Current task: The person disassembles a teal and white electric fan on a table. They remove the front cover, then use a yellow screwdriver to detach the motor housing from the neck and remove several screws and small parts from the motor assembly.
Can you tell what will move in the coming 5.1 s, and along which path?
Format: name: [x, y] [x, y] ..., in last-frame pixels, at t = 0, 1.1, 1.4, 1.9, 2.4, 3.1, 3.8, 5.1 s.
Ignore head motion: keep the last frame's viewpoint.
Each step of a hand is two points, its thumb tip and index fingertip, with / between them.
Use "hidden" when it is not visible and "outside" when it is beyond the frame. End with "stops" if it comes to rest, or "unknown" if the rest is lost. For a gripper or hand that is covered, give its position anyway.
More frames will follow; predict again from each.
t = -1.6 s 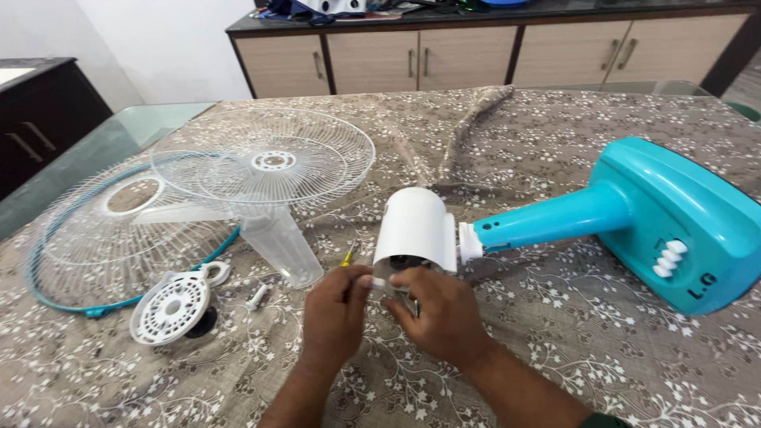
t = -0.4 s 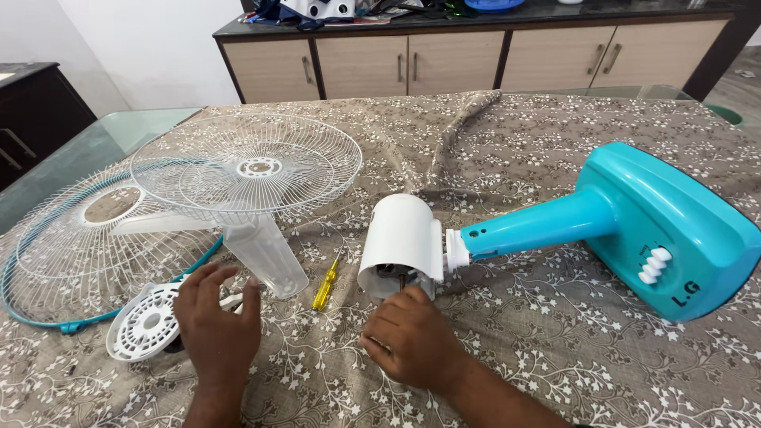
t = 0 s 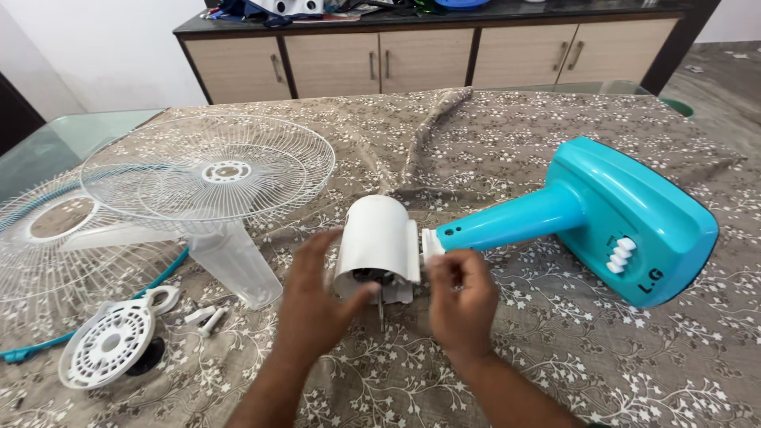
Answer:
teal fan stand with motor: [568, 208] [577, 201] [575, 192] [579, 187] [589, 198] [603, 209] [605, 206] [590, 204]
white motor cover: [378, 241] [387, 241] [388, 253] [389, 271] [335, 236] [348, 172] [366, 174] [387, 184]
left hand: [372, 288]/[334, 233] [369, 270]/[335, 231] [355, 269]/[336, 237] [363, 269]/[358, 253] [321, 236]/[299, 236] [346, 182]/[294, 185] [386, 196]/[333, 191] [407, 306]/[380, 234]
right hand: [437, 264]/[439, 266] [478, 228]/[471, 227] [486, 227]/[471, 223] [484, 224]/[465, 221] [492, 222]/[480, 224] [509, 216]/[489, 222] [488, 217]/[462, 230] [496, 218]/[498, 214]

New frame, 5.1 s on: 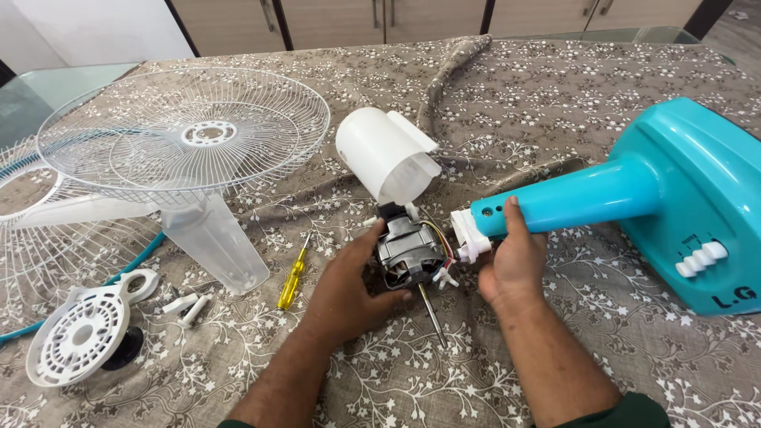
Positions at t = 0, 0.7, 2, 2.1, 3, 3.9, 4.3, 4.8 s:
teal fan stand with motor: [636, 190] [589, 181] [602, 194] [602, 194] [601, 182] [587, 185] [583, 184] [572, 199]
yellow screwdriver: [293, 278] [293, 278] [331, 279] [351, 258] [536, 242] [517, 222] [510, 229] [511, 195]
left hand: [407, 303]/[377, 219] [375, 286]/[341, 210] [298, 274]/[293, 256] [308, 264]/[308, 253] [395, 288]/[330, 205] [381, 286]/[314, 216] [384, 314]/[318, 236] [406, 242]/[388, 213]
right hand: [513, 201]/[514, 195] [459, 219]/[462, 215] [445, 237]/[458, 244] [430, 251]/[446, 236] [562, 212]/[554, 225] [555, 205]/[521, 211] [556, 212]/[515, 219] [531, 179]/[509, 184]

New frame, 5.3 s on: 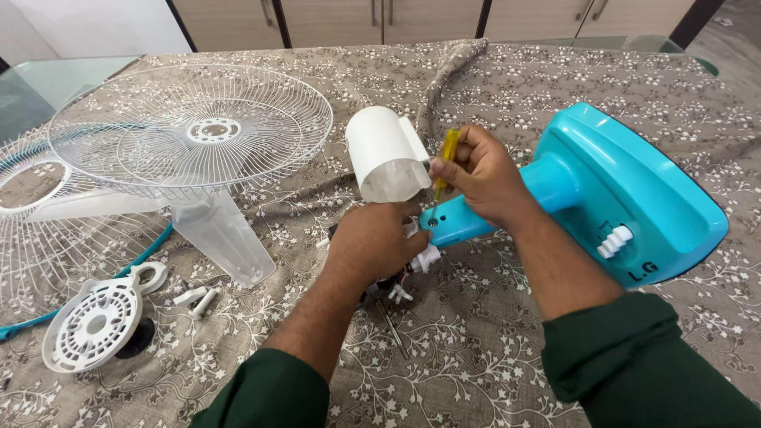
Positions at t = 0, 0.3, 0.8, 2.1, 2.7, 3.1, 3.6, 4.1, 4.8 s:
yellow screwdriver: [446, 160] [439, 167] [440, 168] [433, 173] [426, 179] [424, 182] [427, 188] [422, 190] [418, 184]
left hand: [425, 239]/[414, 216] [425, 239]/[414, 218] [426, 239]/[414, 214] [411, 179]/[414, 166] [427, 186]/[436, 175] [429, 193]/[430, 184] [440, 201]/[422, 190] [427, 191]/[430, 183] [429, 185]/[434, 158]
right hand: [435, 165]/[442, 156] [429, 180]/[437, 162] [427, 180]/[444, 161] [426, 194]/[440, 188] [430, 207]/[430, 202] [426, 209]/[427, 204] [422, 216]/[434, 211] [422, 219]/[429, 211] [425, 215]/[425, 208]

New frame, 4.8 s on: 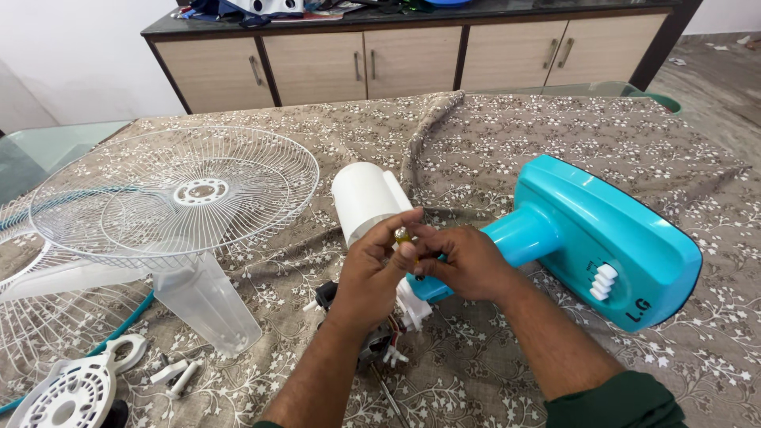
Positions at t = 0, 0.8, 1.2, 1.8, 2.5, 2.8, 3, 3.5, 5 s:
yellow screwdriver: [404, 243] [408, 249] [403, 251] [406, 251] [382, 240] [389, 247] [389, 239] [389, 242] [381, 242]
left hand: [414, 246]/[418, 218] [402, 241]/[412, 221] [426, 257]/[401, 237] [427, 265]/[408, 239] [406, 232]/[393, 223] [393, 236]/[398, 222] [402, 240]/[369, 200] [398, 232]/[385, 211] [392, 240]/[374, 202]
right hand: [413, 271]/[413, 263] [413, 271]/[413, 264] [416, 279]/[419, 267] [410, 272]/[423, 267] [476, 277]/[470, 280] [482, 267]/[420, 267] [483, 265]/[420, 268] [490, 268]/[431, 268] [462, 270]/[430, 270]

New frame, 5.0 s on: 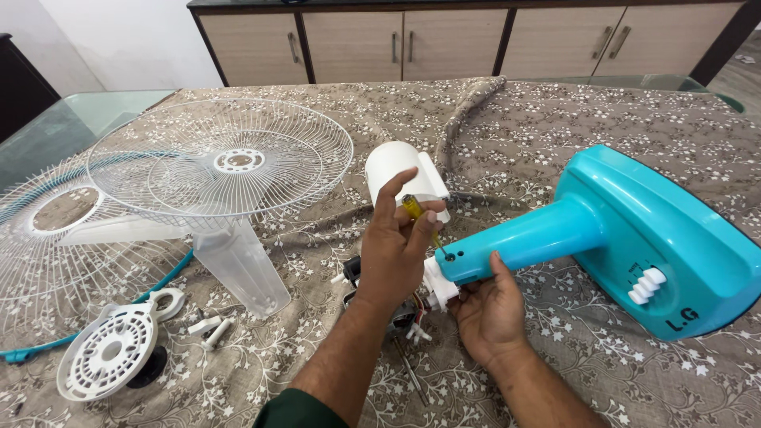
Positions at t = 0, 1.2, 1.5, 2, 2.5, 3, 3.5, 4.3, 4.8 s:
left hand: [432, 217]/[416, 178] [440, 216]/[424, 193] [422, 214]/[426, 192] [428, 214]/[425, 185] [434, 213]/[419, 183] [438, 213]/[433, 184] [428, 209]/[422, 184] [431, 215]/[419, 181] [428, 216]/[415, 184]
right hand: [497, 255]/[464, 254] [512, 257]/[462, 262] [522, 261]/[455, 267] stops

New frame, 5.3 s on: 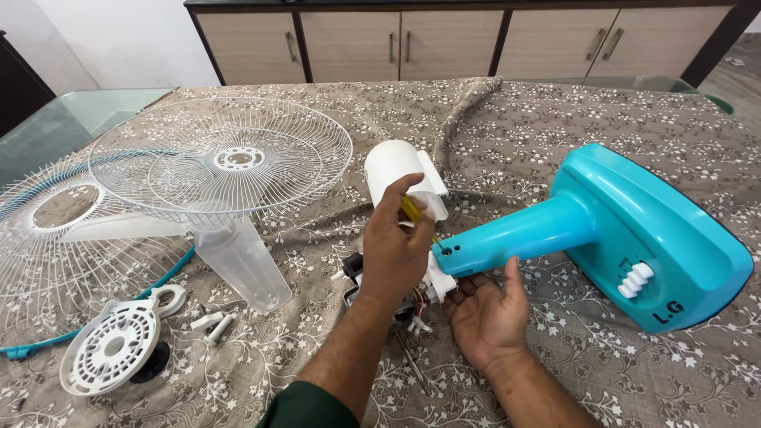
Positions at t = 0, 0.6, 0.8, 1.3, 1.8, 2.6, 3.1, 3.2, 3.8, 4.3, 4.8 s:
teal fan stand with motor: [574, 222] [574, 224] [576, 224] [570, 219] [577, 224] [587, 227] [585, 230] [583, 230] [564, 235] stops
yellow screwdriver: [417, 216] [419, 215] [418, 217] [403, 218] [401, 218] [391, 230] [383, 239] [381, 241] [208, 342] [175, 375] [270, 376]
metal neck bolt: [446, 251] [446, 251] [446, 251] [446, 251] [446, 251] [457, 249] [365, 277] [340, 285] [227, 321] [196, 363] [185, 364]
left hand: [427, 216]/[419, 174] [430, 210]/[423, 180] [427, 211]/[420, 192] [398, 206]/[389, 184] [398, 208]/[382, 183] [457, 257]/[438, 247] [436, 232]/[420, 229] [392, 239]/[381, 233] [228, 335]/[219, 324] [196, 368]/[180, 365] [282, 371]/[282, 347]
right hand: [518, 257]/[453, 259] [518, 258]/[453, 259] [507, 263]/[470, 269] [480, 250]/[451, 271] [500, 247]/[464, 275] [499, 251]/[474, 282] [477, 270]/[474, 279] [475, 273]/[479, 271] [431, 308]/[430, 286] [292, 354]/[272, 358] [325, 313]/[288, 319]

